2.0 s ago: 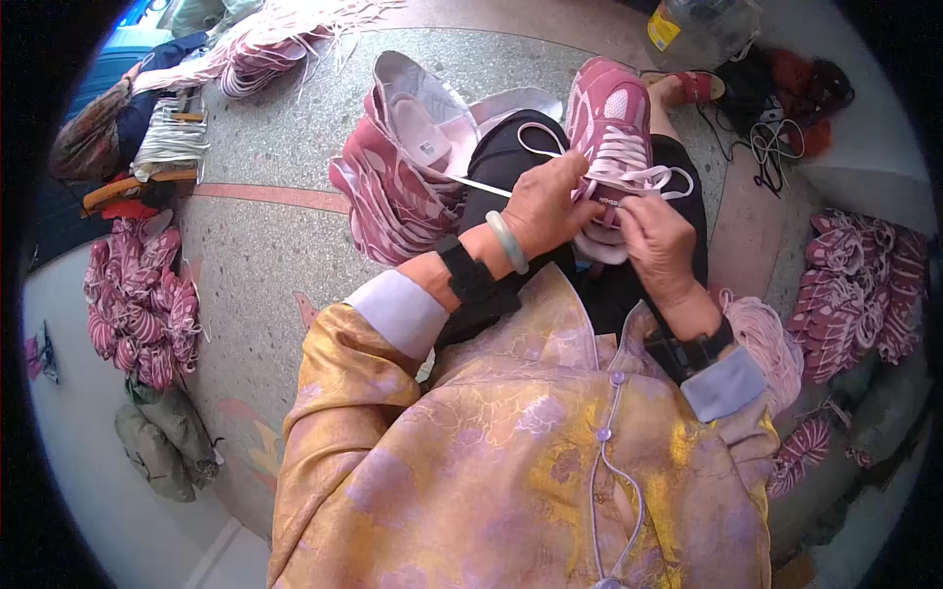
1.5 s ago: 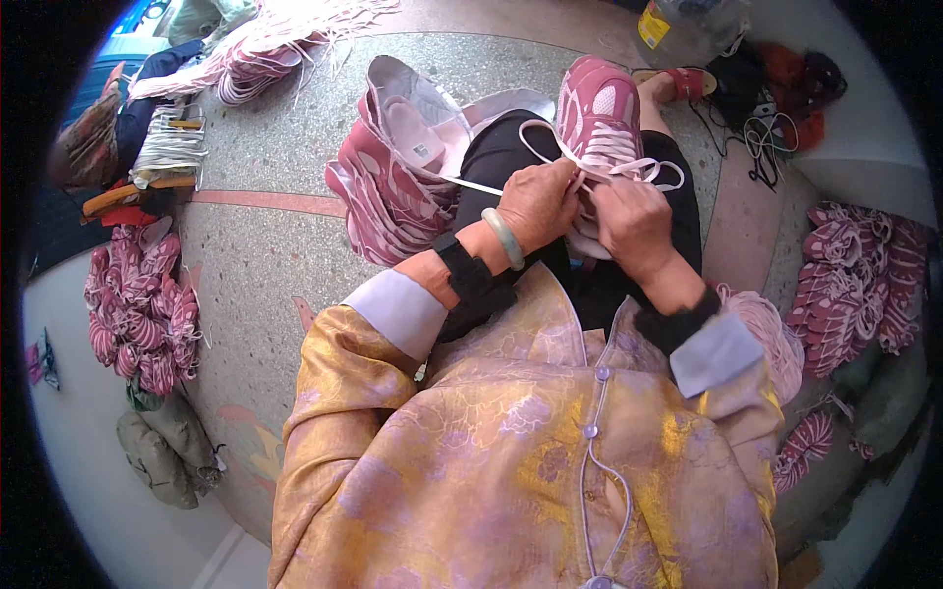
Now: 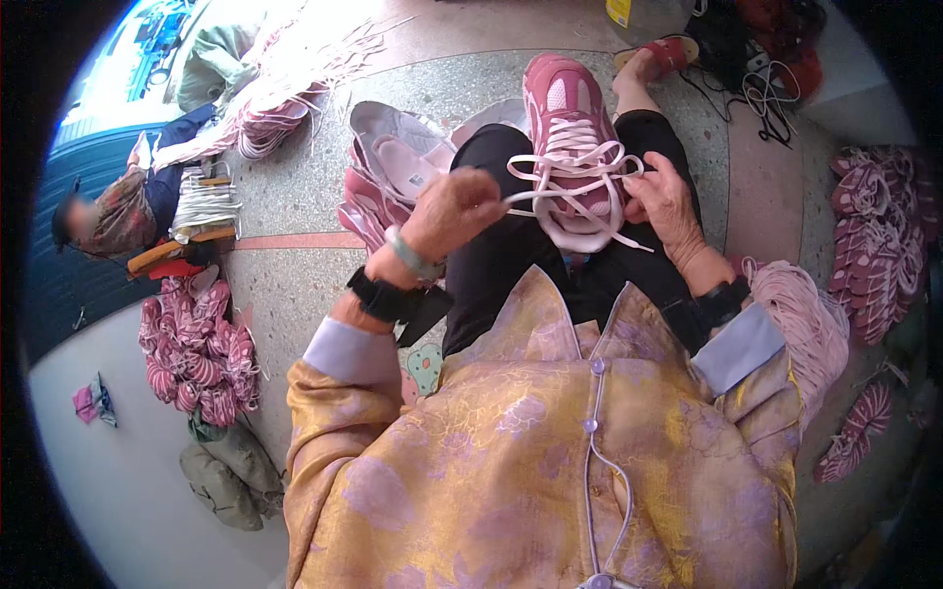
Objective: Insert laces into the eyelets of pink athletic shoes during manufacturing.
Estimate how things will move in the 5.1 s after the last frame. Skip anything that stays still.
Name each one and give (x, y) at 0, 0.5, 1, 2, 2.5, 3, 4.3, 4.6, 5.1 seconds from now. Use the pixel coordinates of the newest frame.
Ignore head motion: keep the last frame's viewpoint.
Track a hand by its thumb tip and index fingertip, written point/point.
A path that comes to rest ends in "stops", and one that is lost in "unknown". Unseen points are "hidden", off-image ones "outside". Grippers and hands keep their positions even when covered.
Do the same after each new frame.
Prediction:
pink athletic shoe upper: (572, 152) (570, 152) (570, 152) (571, 149) (572, 146) (564, 150) (546, 74) hidden hidden
pink athletic shoe upper: (401, 153) (401, 153) (401, 153) (402, 148) (405, 154) (347, 157) (573, 159) (566, 141) (566, 146)
left hand: (497, 209)/(493, 202) (533, 184)/(538, 184) (543, 163)/(536, 167) (401, 162)/(388, 163) (383, 161)/(380, 159) (309, 200)/(312, 209) (580, 265)/(575, 243) (596, 244)/(617, 217) (524, 193)/(514, 171)
right hand: (630, 177)/(642, 157) (635, 171)/(630, 165) (638, 170)/(629, 167) (647, 171)/(635, 167) (647, 166)/(634, 171) (617, 187)/(626, 190) (631, 161)/(621, 166) (593, 179)/(620, 138) (587, 194)/(602, 159)

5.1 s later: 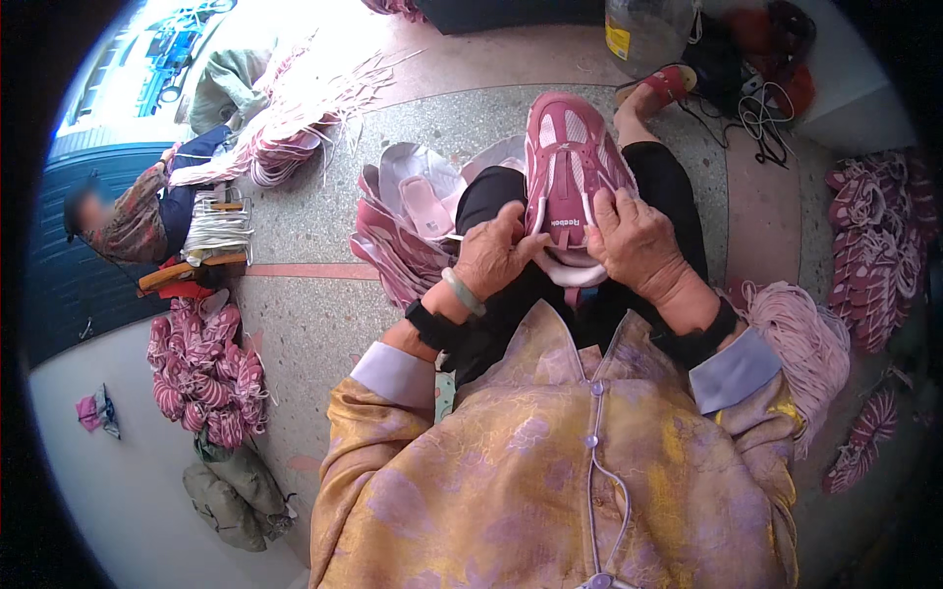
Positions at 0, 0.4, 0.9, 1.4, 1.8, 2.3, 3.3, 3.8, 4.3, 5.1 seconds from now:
pink athletic shoe upper: (573, 184) (573, 187) (547, 188) (564, 189) (565, 189) (585, 174) (585, 174) (585, 174) (585, 174) (577, 190)
pale pink shoelace: hidden hidden hidden hidden hidden (703, 255) (593, 200) (639, 188) (580, 179) (595, 173)
left hand: (534, 230)/(525, 210) (557, 227)/(550, 224) (518, 211)/(518, 217) (521, 211)/(520, 211) (519, 210)/(516, 212) (605, 186)/(649, 167) (586, 204)/(588, 203) (560, 194)/(562, 192) (581, 186)/(582, 175) (583, 195)/(549, 180)
right hand: (593, 231)/(607, 197) (618, 227)/(625, 209) (594, 247)/(596, 232) (776, 330)/(778, 325) (764, 325)/(770, 323) (599, 241)/(609, 217) (599, 210)/(599, 201) (723, 183)/(723, 192) (579, 186)/(573, 165) (602, 168)/(607, 172)

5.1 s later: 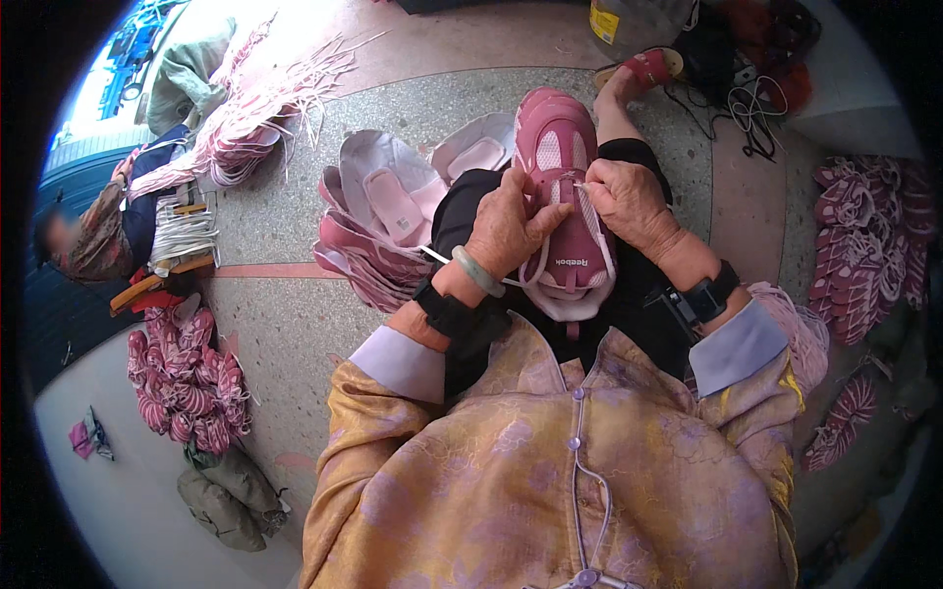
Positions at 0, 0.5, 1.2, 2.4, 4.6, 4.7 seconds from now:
left hand: (567, 212)/(531, 193) (568, 238)/(531, 215) (561, 217)/(550, 187) (511, 219)/(520, 185) (410, 233)/(406, 234) (448, 233)/(445, 242)
right hand: (589, 181)/(594, 183) (582, 208)/(589, 211) (588, 202)/(592, 203) (658, 211)/(658, 200) (721, 285)/(720, 290) (702, 276)/(702, 281)

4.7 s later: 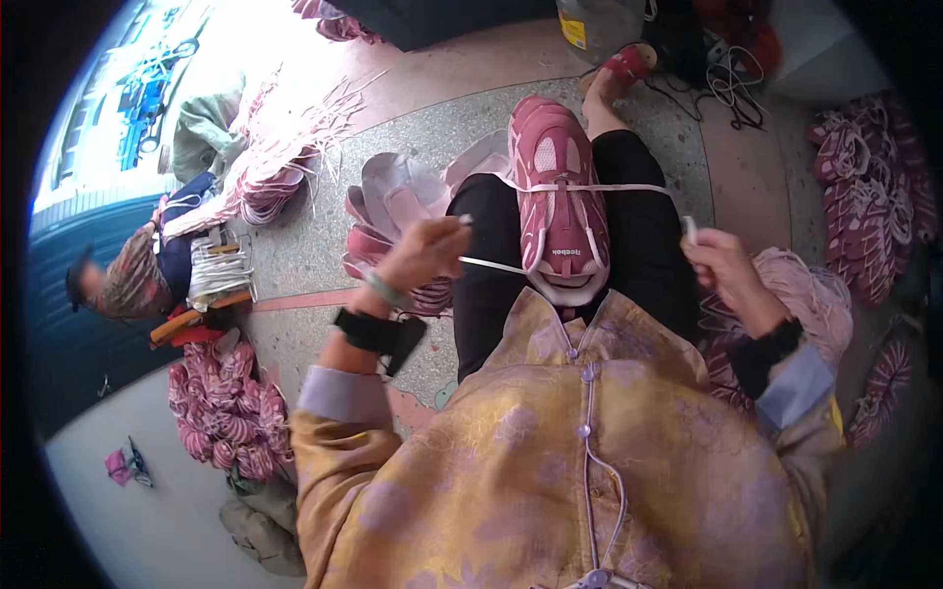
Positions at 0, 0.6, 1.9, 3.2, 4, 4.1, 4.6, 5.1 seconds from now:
pale pink shoelace: (563, 187) (569, 176) (562, 168) (538, 189) (544, 178) stops
left hand: (451, 234)/(451, 243) (558, 209)/(564, 192) (555, 186)/(556, 179) (492, 199)/(520, 215) (533, 186)/(535, 192) (532, 182)/(531, 187) (526, 179)/(524, 181) (531, 180)/(528, 180)
right hand: (695, 244)/(697, 249) (597, 188)/(599, 194) (571, 181)/(585, 181) (542, 234)/(544, 248) (560, 226)/(558, 185) (561, 222)/(557, 176) (562, 216)/(560, 168) (564, 217)/(561, 168)

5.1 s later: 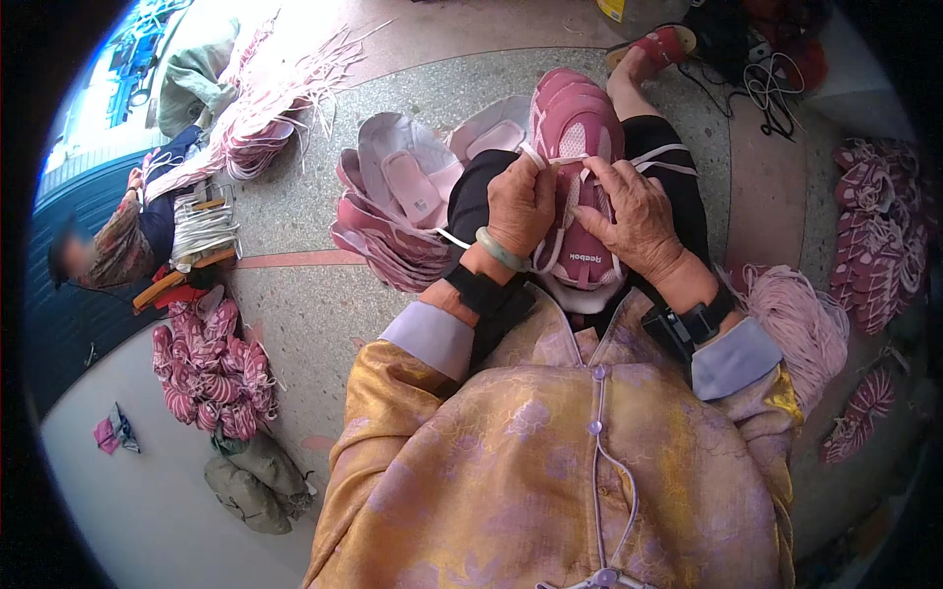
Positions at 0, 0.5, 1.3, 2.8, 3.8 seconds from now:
left hand: (554, 166)/(550, 165) (568, 163)/(546, 161) (564, 185)/(549, 172) (555, 176)/(564, 163) (546, 182)/(528, 160)
right hand: (586, 212)/(591, 158) (582, 212)/(592, 156) (573, 197)/(582, 154) (577, 176)/(580, 153) (731, 275)/(739, 252)

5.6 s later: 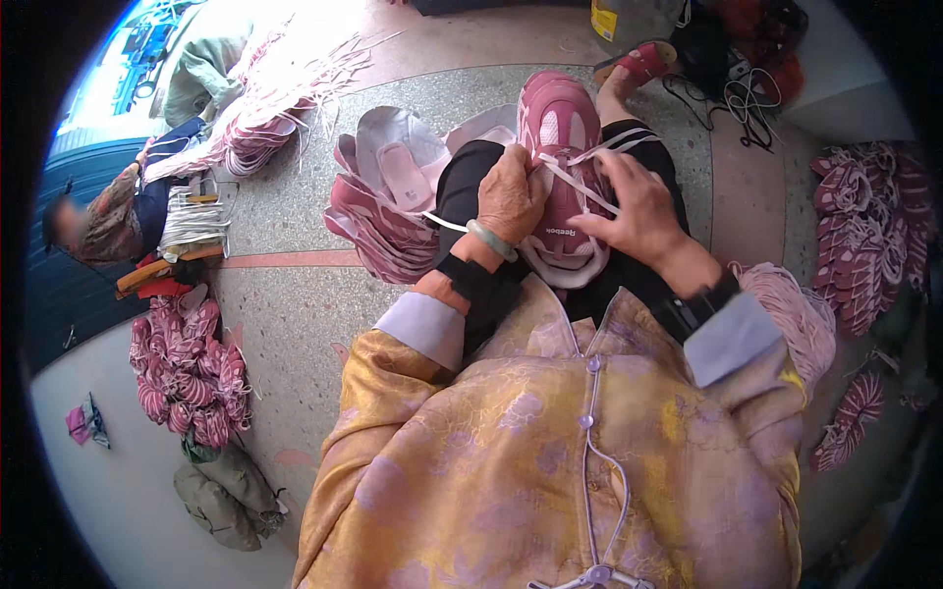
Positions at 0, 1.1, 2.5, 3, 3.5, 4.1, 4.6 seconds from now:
pale pink shoelace: (561, 165) (586, 159) (526, 166) (558, 150) (554, 157) stops
left hand: (541, 170)/(529, 164) (593, 171)/(546, 100) (274, 360)/(277, 367) (215, 340)/(220, 321) (115, 372)/(112, 359) (141, 335)/(147, 343) (160, 328)/(166, 332)
right hand: (582, 216)/(601, 150) (599, 187)/(605, 158) (563, 220)/(585, 193) (587, 198)/(601, 182) (579, 193)/(592, 179) (598, 150)/(597, 136) (598, 124)/(589, 123)

